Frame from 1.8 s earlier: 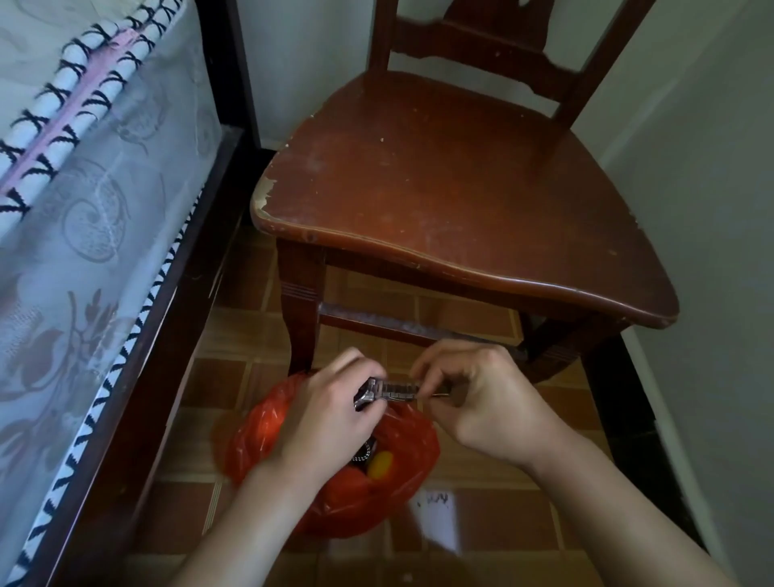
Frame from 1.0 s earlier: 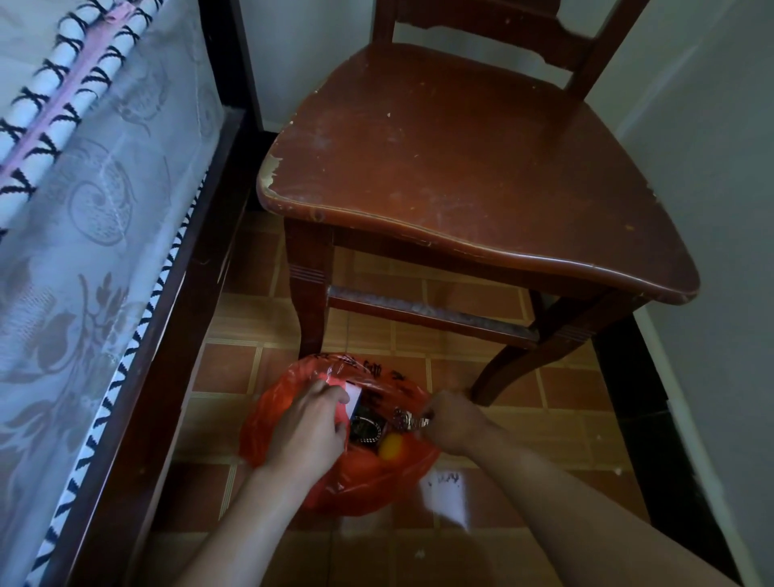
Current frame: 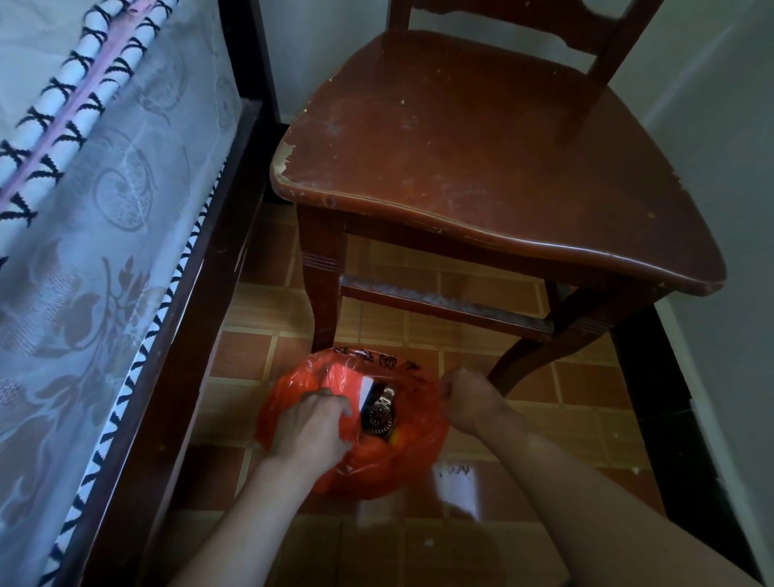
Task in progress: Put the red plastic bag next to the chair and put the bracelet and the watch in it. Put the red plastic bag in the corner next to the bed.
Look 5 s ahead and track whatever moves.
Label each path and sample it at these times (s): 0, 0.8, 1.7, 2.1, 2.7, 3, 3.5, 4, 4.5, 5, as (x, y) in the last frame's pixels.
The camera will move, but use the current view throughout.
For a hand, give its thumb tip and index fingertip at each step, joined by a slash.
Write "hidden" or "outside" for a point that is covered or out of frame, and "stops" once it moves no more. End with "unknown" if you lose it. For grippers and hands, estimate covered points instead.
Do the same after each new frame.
red plastic bag: (354, 426) (356, 430) (357, 428) (366, 436) (408, 422) (483, 506) hidden hidden hidden hidden
left hand: (352, 433)/(353, 401) (364, 403)/(359, 402) (369, 409)/(365, 397) (372, 378)/(370, 372) (414, 393)/(410, 391) (447, 497)/(443, 498) unknown
right hand: (450, 399)/(443, 411) (396, 405)/(407, 405) (403, 456)/(407, 441) (397, 376)/(407, 376) (468, 400)/(474, 403) (567, 539)/(564, 545) unknown

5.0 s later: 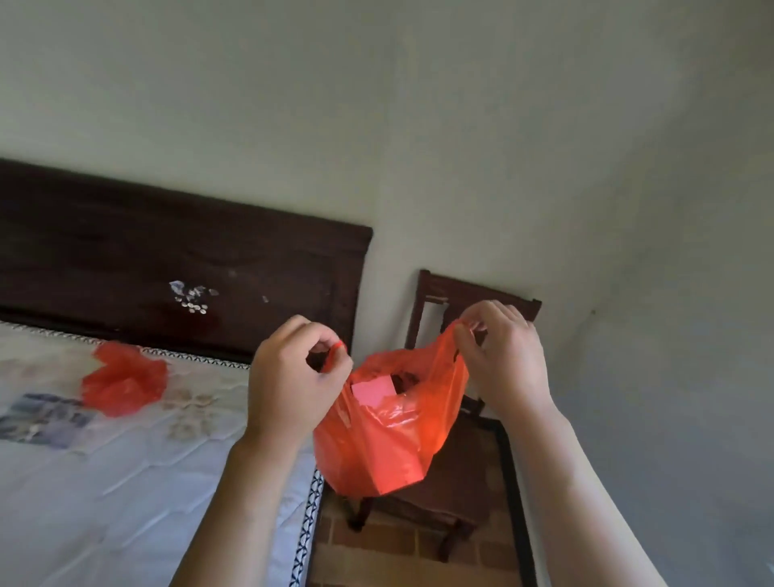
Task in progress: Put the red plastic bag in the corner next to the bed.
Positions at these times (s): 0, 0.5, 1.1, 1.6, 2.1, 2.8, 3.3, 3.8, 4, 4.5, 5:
red plastic bag: (389, 418) (208, 420) outside outside hidden hidden hidden hidden hidden hidden hidden
left hand: (333, 351)/(335, 353) (111, 399)/(104, 403) outside unknown
right hand: (461, 330)/(463, 331) (262, 295)/(258, 295) (69, 480)/(67, 480) outside unknown

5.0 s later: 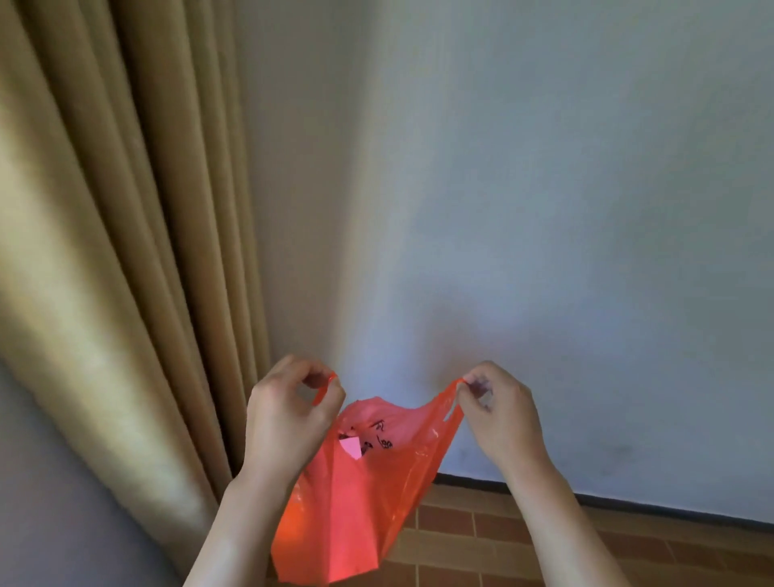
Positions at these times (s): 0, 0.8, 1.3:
red plastic bag: (357, 484) (455, 400) (425, 449)
left hand: (332, 384)/(332, 386) (434, 400)/(432, 401) (402, 444)/(402, 440)
right hand: (461, 387)/(464, 394) (483, 396)/(487, 395) (450, 442)/(451, 439)

